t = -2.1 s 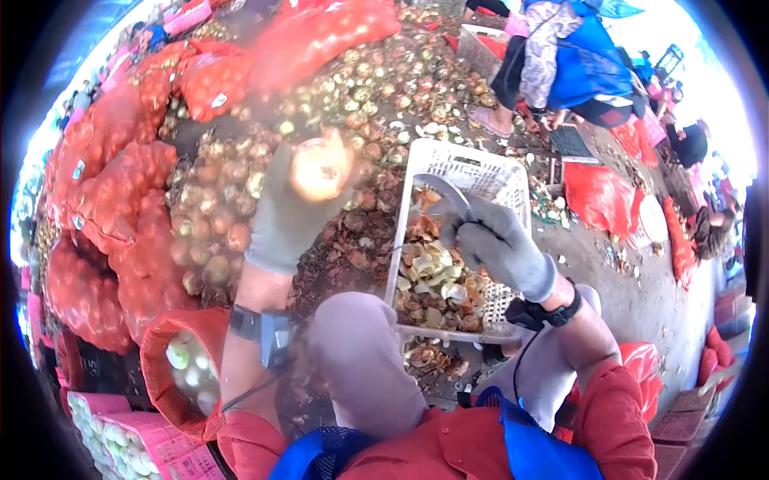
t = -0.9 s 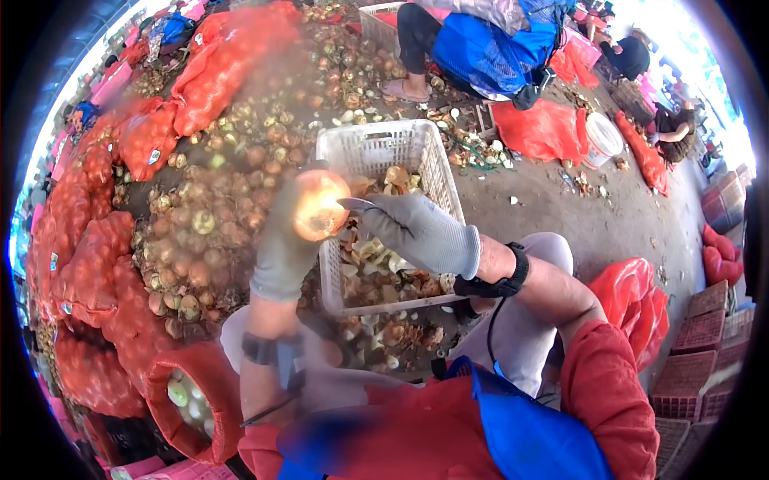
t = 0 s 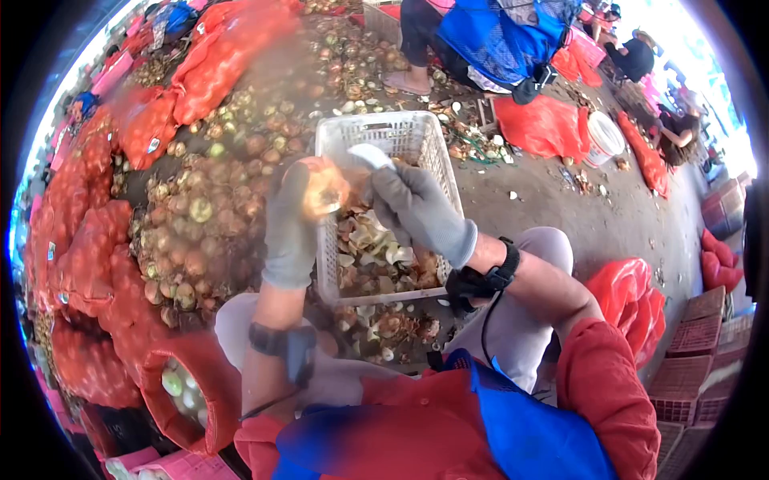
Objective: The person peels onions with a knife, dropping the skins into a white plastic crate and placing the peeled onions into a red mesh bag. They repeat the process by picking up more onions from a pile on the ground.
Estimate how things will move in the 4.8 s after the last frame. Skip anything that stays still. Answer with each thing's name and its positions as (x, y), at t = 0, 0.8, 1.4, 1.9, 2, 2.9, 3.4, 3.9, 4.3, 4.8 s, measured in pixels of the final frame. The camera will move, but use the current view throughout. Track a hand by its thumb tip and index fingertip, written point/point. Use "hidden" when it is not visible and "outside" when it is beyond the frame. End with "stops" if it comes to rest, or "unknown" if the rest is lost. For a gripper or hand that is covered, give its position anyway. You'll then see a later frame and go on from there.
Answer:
curved knife: (380, 163) (387, 152) (381, 121) hidden hidden hidden hidden (389, 176) (372, 182) (338, 197)
smooth golden onion: (322, 187) (335, 178) (350, 144) (374, 190) (377, 196) (396, 233) (324, 184) (311, 174) (325, 184) (323, 180)
left hand: (305, 164)/(315, 157) (360, 201)/(312, 132) (312, 179)/(317, 145) (225, 197)/(251, 157) (224, 195)/(244, 159) (211, 182)/(226, 164) (341, 200)/(326, 162) (313, 171)/(313, 146) (337, 204)/(335, 174) (313, 203)/(335, 157)
right hand: (367, 179)/(361, 196) (370, 165)/(366, 139) (360, 141)/(361, 157) (396, 202)/(401, 199) (408, 227)/(412, 224) (392, 234)/(399, 233) (333, 180)/(337, 188) (380, 204)/(374, 204) (382, 146)/(376, 98) (364, 209)/(348, 135)

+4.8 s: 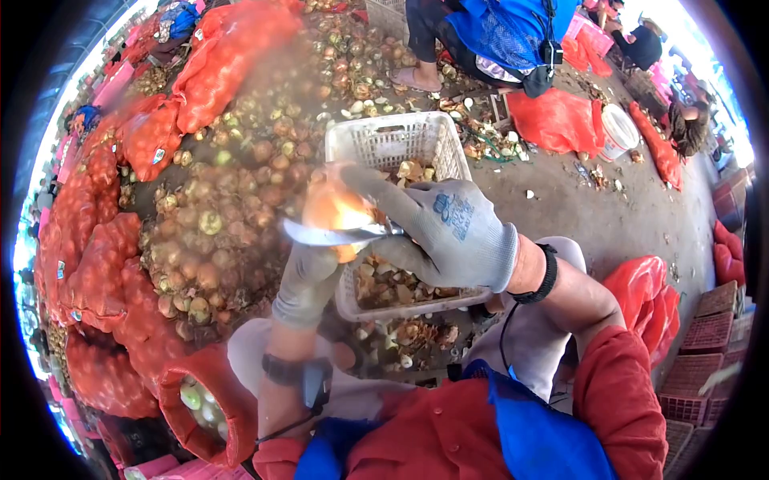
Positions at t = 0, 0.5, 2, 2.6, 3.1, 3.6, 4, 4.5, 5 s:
curved knife: (354, 234) (370, 221) (376, 256) (414, 197) (400, 245) (408, 203) (348, 168) (322, 212) (349, 179)
smooth golden onion: (336, 214) (362, 250) (360, 230) (336, 245) (337, 231) (311, 214) (354, 242) (320, 239) (329, 214)
left hand: (328, 248)/(347, 181) (371, 267)/(364, 201) (392, 253)/(358, 202) (361, 270)/(326, 195) (366, 250)/(338, 191) (312, 235)/(318, 175) (373, 282)/(345, 184) (335, 274)/(324, 182) (306, 243)/(324, 179)
right hand: (384, 243)/(362, 164) (406, 244)/(375, 195) (414, 254)/(408, 235) (429, 208)/(426, 204) (408, 271)/(398, 272) (392, 248)/(378, 205) (378, 199)/(360, 157) (362, 234)/(340, 176) (374, 212)/(335, 174)

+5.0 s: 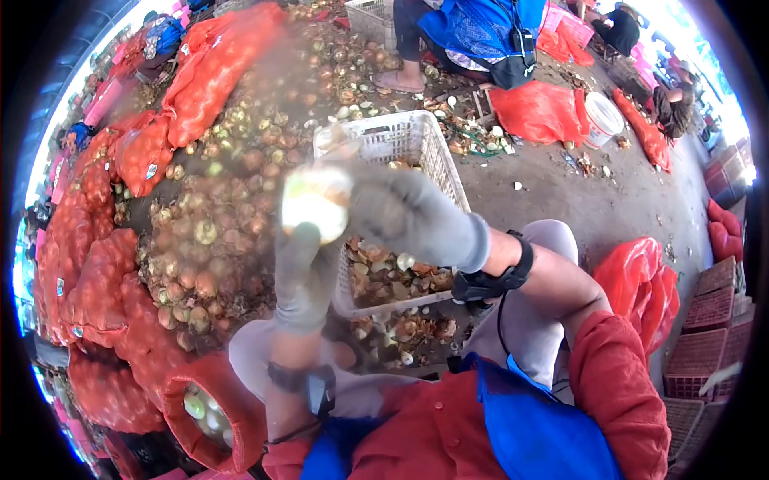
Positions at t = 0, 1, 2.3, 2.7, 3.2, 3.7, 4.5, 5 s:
curved knife: (333, 168) (379, 113) (359, 152) (355, 157) (358, 159) (352, 172) (371, 155) (357, 196)
smooth golden onion: (317, 203) (330, 228) (303, 205) (311, 207) (286, 206) (301, 221) (324, 241) (331, 227)
left hand: (296, 227)/(311, 173) (312, 246)/(336, 172) (268, 208)/(306, 167) (268, 213)/(313, 172) (288, 207)/(279, 180) (259, 244)/(300, 181) (327, 259)/(325, 190) (351, 253)/(324, 185)
right hand: (356, 191)/(320, 162) (382, 154)/(375, 95) (380, 172)/(379, 120) (361, 175)/(346, 180) (371, 181)/(376, 123) (369, 182)/(336, 156) (382, 200)/(351, 176) (369, 215)/(345, 172)

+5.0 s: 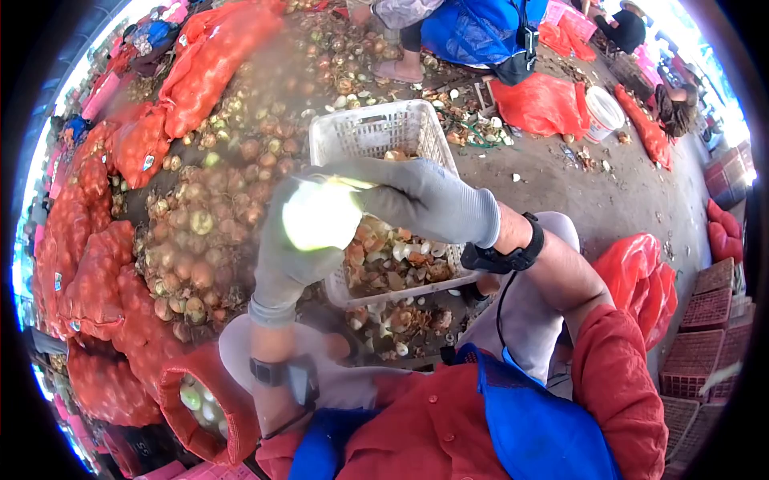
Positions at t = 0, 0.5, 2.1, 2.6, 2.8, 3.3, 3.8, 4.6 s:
curved knife: (348, 182) (373, 186) (276, 192) (343, 189) (389, 213) (379, 176) (370, 144) (399, 73)
smooth golden onion: (322, 215) (169, 221) hidden hidden hidden hidden hidden hidden
rough brown onion: hidden hidden (184, 221) (283, 201) (336, 200) (309, 161) (331, 169) (328, 181)
left hand: (342, 240)/(316, 172) (164, 259)/(167, 197) (168, 233)/(183, 206) (267, 211)/(269, 159) (301, 196)/(312, 156) (318, 173)/(286, 129) (344, 186)/(313, 132) (329, 202)/(304, 161)
right hand: (361, 202)/(336, 158) (386, 183)/(373, 159) (291, 209)/(273, 213) (347, 202)/(345, 217) (377, 220)/(377, 230) (363, 180)/(361, 215) (351, 158)/(349, 163) (383, 97)/(376, 128)

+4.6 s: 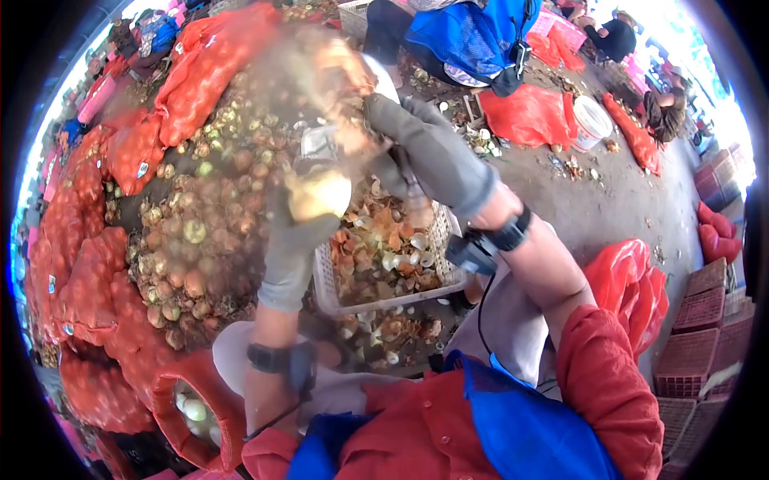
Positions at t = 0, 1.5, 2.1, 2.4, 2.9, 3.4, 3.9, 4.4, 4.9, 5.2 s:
curved knife: (384, 91) (366, 181) (361, 166) (355, 211) (366, 160) (364, 156) (327, 197) (350, 169) (382, 118) (363, 145)
rough brown onion: (318, 192) (294, 205) (273, 188) (313, 212) (304, 191) (299, 202) (309, 210) (294, 213) (296, 192) (281, 193)
left hand: (320, 212)/(296, 173) (305, 231)/(278, 180) (258, 201)/(261, 163) (335, 239)/(288, 173) (265, 215)/(278, 157) (256, 203)/(281, 172) (312, 218)/(278, 174) (283, 207)/(284, 177) (272, 198)/(295, 166) (270, 211)/(272, 168)
right hand: (370, 114)/(363, 142) (383, 202)/(376, 208) (350, 216)/(347, 200) (352, 221)/(337, 179) (367, 182)/(360, 165) (365, 176)/(364, 150) (345, 226)/(333, 170) (355, 194)/(345, 184) (371, 180)/(361, 183) (346, 183)/(339, 157)

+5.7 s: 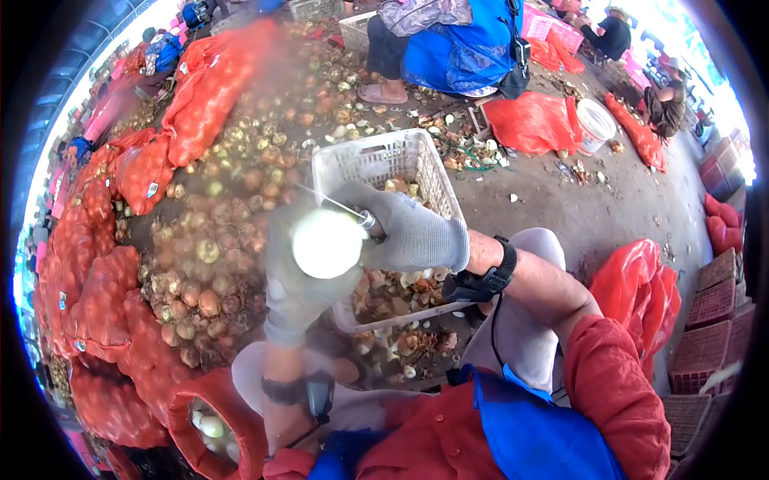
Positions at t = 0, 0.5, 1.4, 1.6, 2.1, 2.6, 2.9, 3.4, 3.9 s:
curved knife: (346, 209) (377, 169) (405, 167) (369, 183) (384, 154) (367, 221) (351, 229) (346, 215) (304, 198)
rough brown onion: (327, 244) (327, 213) (293, 210) (307, 216) (303, 221) (144, 387) (206, 436) stops
reddish onion: hidden hidden hidden hidden hidden (197, 316) (197, 316) (201, 295) (209, 258)
left hand: (350, 253)/(314, 200) (329, 236)/(286, 182) (311, 221)/(297, 199) (305, 230)/(295, 191) (323, 223)/(301, 193) (141, 414)/(132, 366) (195, 347)/(194, 339) (214, 295)/(197, 302) (207, 264)/(211, 263)
right hand: (357, 245)/(331, 203) (373, 211)/(357, 198) (414, 180)/(395, 138) (359, 229)/(348, 171) (387, 221)/(359, 199) (371, 243)/(368, 231) (355, 248)/(355, 240) (352, 229)/(349, 224) (304, 219)/(304, 210)

